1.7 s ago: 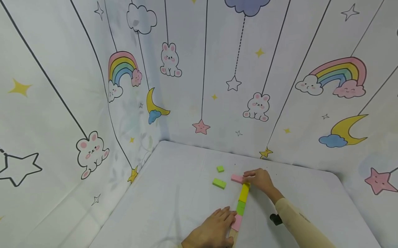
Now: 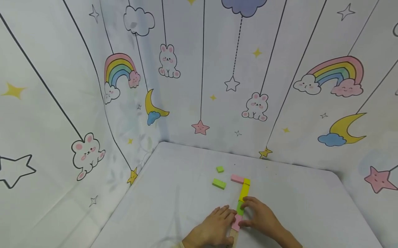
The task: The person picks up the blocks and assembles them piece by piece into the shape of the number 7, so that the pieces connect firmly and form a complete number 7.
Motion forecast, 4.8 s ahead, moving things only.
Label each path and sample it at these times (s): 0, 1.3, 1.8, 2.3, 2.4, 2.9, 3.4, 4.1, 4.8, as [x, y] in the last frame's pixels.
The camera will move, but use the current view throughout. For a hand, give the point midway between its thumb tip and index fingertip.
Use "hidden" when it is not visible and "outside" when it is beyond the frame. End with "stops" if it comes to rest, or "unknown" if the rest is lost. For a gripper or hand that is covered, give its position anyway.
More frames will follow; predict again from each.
left hand: [236, 233] [237, 230] [235, 221] [224, 200] [223, 198] [222, 187] [220, 184] [221, 184] [222, 182]

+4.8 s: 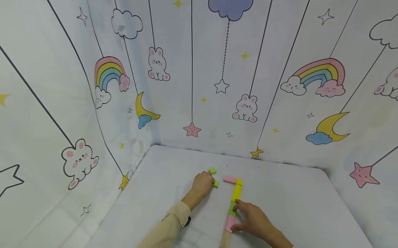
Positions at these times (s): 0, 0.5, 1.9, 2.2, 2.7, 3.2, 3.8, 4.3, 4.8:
long green block: [214, 183] [215, 181] [218, 178] [219, 178] stops
left hand: [214, 184] [215, 182] [218, 178] stops

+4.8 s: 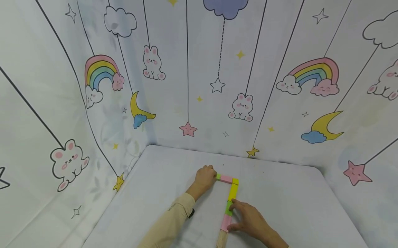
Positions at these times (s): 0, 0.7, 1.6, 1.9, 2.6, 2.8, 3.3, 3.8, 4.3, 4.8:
left hand: [217, 177] [210, 171] [209, 171] [207, 172] stops

